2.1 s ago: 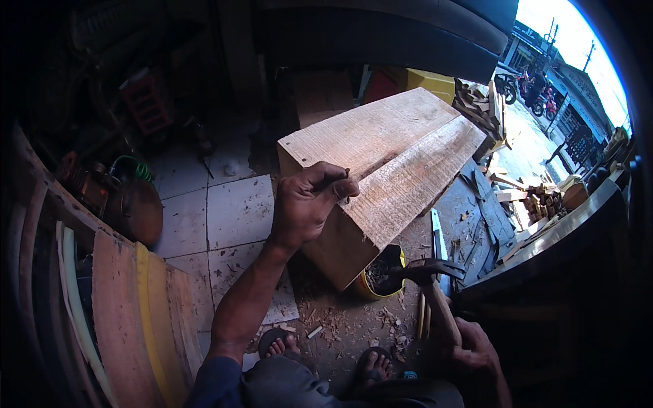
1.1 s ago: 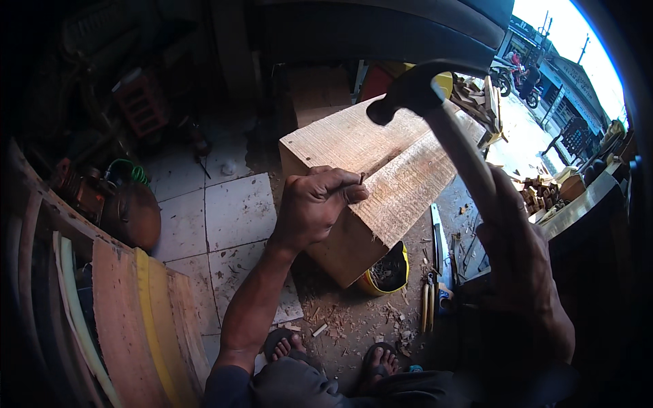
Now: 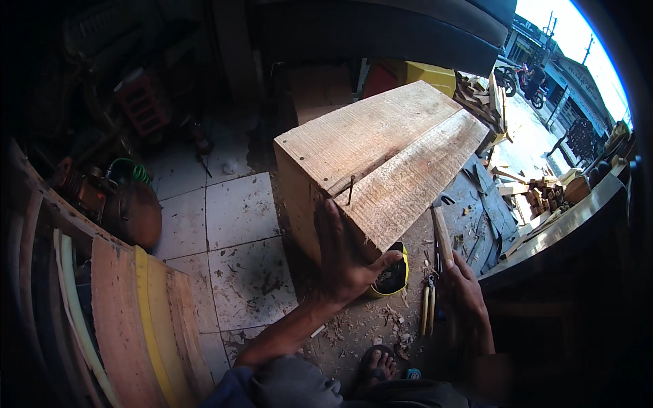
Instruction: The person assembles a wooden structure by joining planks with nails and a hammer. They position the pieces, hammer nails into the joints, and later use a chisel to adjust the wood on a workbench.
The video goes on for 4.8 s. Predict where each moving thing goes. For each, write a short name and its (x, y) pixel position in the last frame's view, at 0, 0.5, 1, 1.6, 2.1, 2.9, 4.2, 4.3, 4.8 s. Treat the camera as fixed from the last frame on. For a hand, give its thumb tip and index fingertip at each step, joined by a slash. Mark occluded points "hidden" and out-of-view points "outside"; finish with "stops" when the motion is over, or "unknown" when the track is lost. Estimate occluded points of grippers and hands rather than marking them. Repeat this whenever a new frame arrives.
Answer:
claw hammer with wooden handle: (443, 233) (420, 240) (403, 255) (529, 203) (425, 152) (598, 76) (425, 190) (419, 208) (428, 313)
U-shaped wooden plank structure: (377, 163) (378, 166) (378, 167) (380, 163) (380, 169) (387, 160) (380, 159) (394, 160) (393, 147)
left hand: (398, 262)/(332, 206) (397, 255)/(331, 203) (390, 253)/(332, 208) (386, 240)/(340, 209) (382, 242)/(341, 212) (386, 241)/(349, 209) (383, 240)/(348, 207) (395, 241)/(358, 208) (335, 208)/(315, 168)
right hand: (447, 261)/(439, 251) (419, 258)/(410, 243) (404, 268)/(395, 252) (527, 272)/(523, 236) (491, 217)/(480, 149) (516, 200)/(524, 150) (453, 257)/(466, 221) (459, 268)/(466, 235) (410, 334)/(416, 332)

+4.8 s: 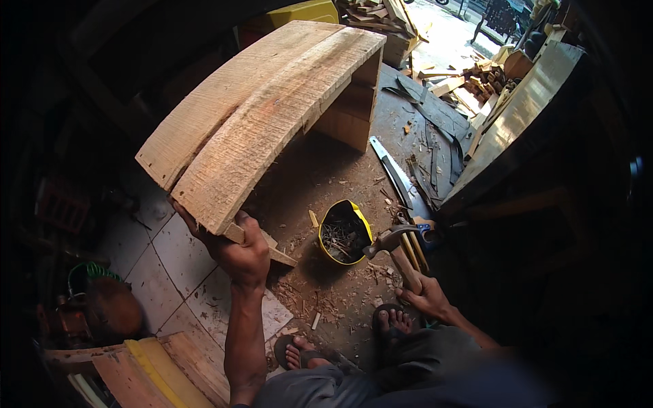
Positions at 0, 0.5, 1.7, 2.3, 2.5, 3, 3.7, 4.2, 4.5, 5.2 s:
claw hammer with wooden handle: (403, 263) (377, 294) (377, 294) (377, 294) (377, 294) (367, 295) (375, 174) (248, 179) (272, 179) (284, 172)
U-shaped wooden plank structure: (267, 117) (272, 119) (255, 129) (255, 129) (255, 129) (255, 129) (255, 129) (255, 129) (255, 129) (266, 114)
steel nail: hidden hidden hidden hidden (333, 251) (178, 242) (202, 207) (201, 223) (221, 207) (222, 214)
left hand: (239, 219)/(187, 200) (221, 244)/(172, 237) (343, 284)/(342, 260) (334, 288)/(331, 271) (326, 277)/(315, 260) (177, 234)/(185, 219) (221, 205)/(218, 199) (218, 221)/(214, 217) (247, 211)/(223, 190) (272, 210)/(179, 195)
right hand: (396, 292)/(403, 284) (391, 230)/(390, 228) (369, 192)/(370, 188) (328, 182)/(326, 171) (336, 244)/(334, 239) (383, 291)/(379, 283) (419, 254)/(416, 185) (361, 233)/(317, 169) (386, 231)/(345, 166) (398, 237)/(354, 170)

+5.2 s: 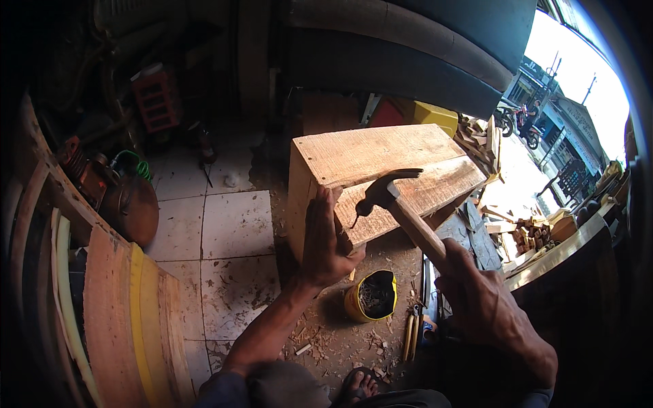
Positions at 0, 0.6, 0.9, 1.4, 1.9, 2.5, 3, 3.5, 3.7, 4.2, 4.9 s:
claw hammer with wooden handle: (412, 223) (441, 210) (474, 186) (438, 197) (403, 233) (383, 244) (445, 340) (442, 340) (442, 339) (439, 343) (433, 337)
U-shaped wooden plank structure: (382, 180) (385, 181) (380, 183) (363, 184) (378, 181) (370, 188) (386, 202) stops
left hand: (360, 244)/(327, 191) (365, 245)/(333, 190) (356, 243)/(328, 192) (343, 245)/(316, 195) (356, 248)/(327, 193) (342, 244)/(298, 187) (370, 351)/(373, 344) (360, 288)/(359, 286) (361, 291)/(356, 291) (363, 291)/(357, 291) (369, 285)/(365, 286)
right hand: (445, 292)/(443, 243) (459, 271)/(472, 241) (462, 263)/(481, 235) (446, 268)/(457, 232) (438, 289)/(444, 256) (417, 293)/(418, 269) (435, 358)/(438, 351) (432, 358)/(434, 351) (431, 360)/(434, 353) (428, 363)/(431, 356) (423, 360)/(426, 351)

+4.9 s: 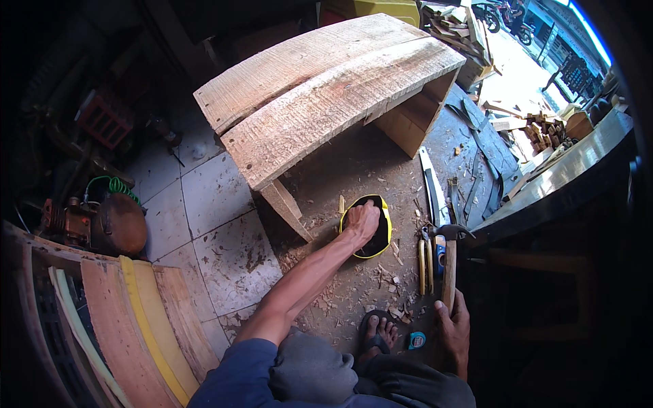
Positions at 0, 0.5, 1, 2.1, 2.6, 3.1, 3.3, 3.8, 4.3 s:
claw hammer with wooden handle: (450, 268) (442, 267) (442, 266) (449, 239) (406, 152) (287, 62) (299, 120) outside (319, 144)
U-shaped wooden plank structure: (329, 102) (329, 102) (329, 102) (329, 102) (329, 102) (329, 102) (329, 102) (315, 104) (327, 102)
steel nail: hidden hidden hidden (254, 207) (239, 131) (229, 147) (256, 138) (241, 159) (241, 159)
left hand: (372, 212)/(369, 214) (361, 229)/(357, 226) (365, 232)/(361, 230) (263, 227)/(265, 194) (260, 138)/(254, 133) (244, 156)/(240, 144) (272, 139)/(270, 126) (233, 88)/(228, 79) (250, 86)/(249, 77)
right hand: (439, 301)/(444, 287) (431, 300)/(439, 284) (432, 301)/(439, 286) (440, 280)/(443, 262) (415, 241)/(429, 197) (340, 174)/(324, 99) (369, 190)/(348, 119) (430, 125)/(432, 39) (423, 201)/(416, 149)

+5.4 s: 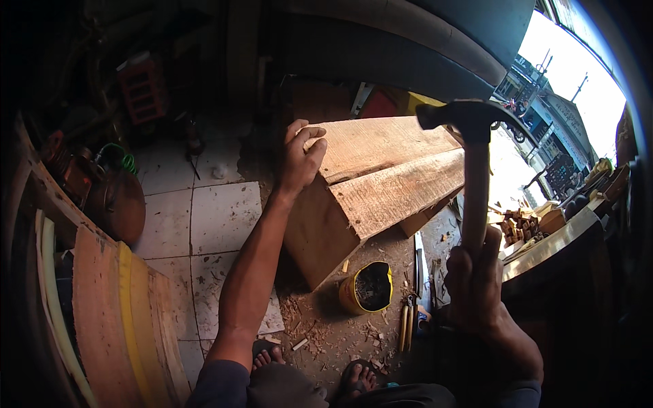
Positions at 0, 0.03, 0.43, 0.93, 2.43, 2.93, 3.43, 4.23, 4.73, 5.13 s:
claw hammer with wooden handle: (475, 178) (422, 199) (418, 238) (412, 358) hidden hidden (412, 377) stops
U-shaped wooden plank structure: (382, 178) (384, 178) (381, 171) (402, 162) (338, 163) (250, 174) (319, 241) (323, 250) (350, 242) (355, 236)
wooden panel with cross batten: hidden hidden hidden hidden (362, 183) (362, 183) (362, 183) (362, 183) (335, 140) (330, 141)
left hand: (324, 143)/(324, 136) (325, 142)/(325, 135) (319, 137)/(317, 131) (403, 210)/(432, 176) (194, 214)/(210, 165) (222, 250)/(216, 241) (353, 275)/(351, 280) (315, 303)/(318, 303) (320, 184)/(305, 181) (315, 173)/(295, 181)
right hand: (439, 264)/(452, 249) (436, 265)/(449, 249) (430, 285)/(444, 267) (403, 361)/(416, 354) (421, 267)/(434, 259) (513, 119)/(512, 96) (264, 125)/(249, 116) (459, 189)/(468, 177) (466, 213)/(474, 203) (472, 217)/(478, 206)

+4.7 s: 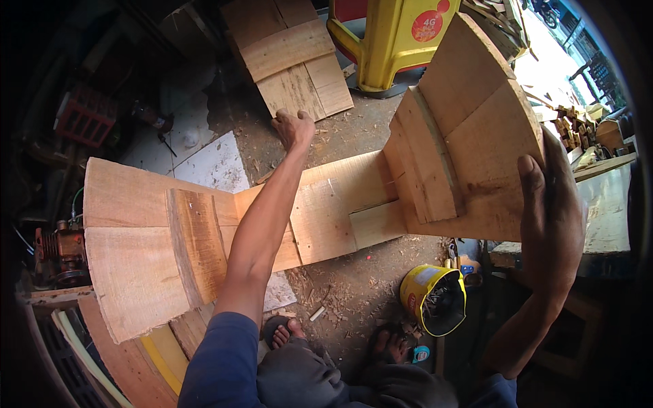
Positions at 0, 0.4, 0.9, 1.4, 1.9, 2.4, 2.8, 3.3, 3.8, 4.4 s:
U-shaped wooden plank structure: (329, 209) (334, 192) (332, 226) (326, 249) (305, 247) (329, 257) (316, 256) (314, 255) stops
wooden panel with cross batten: (289, 51) (299, 51) (302, 68) (289, 77) (300, 212) (312, 223) stops
left hand: (301, 110)/(284, 112) (298, 95)/(282, 111) (283, 127)/(284, 128) (259, 106)/(268, 109) (279, 240)/(292, 234) (286, 263)/(303, 259) stops
right hand: (530, 158)/(542, 131) (541, 168)/(549, 139) (519, 155)/(530, 133) (514, 155)/(526, 134) (520, 152)/(531, 131) (522, 140)/(529, 122) (522, 139)/(529, 126) stops

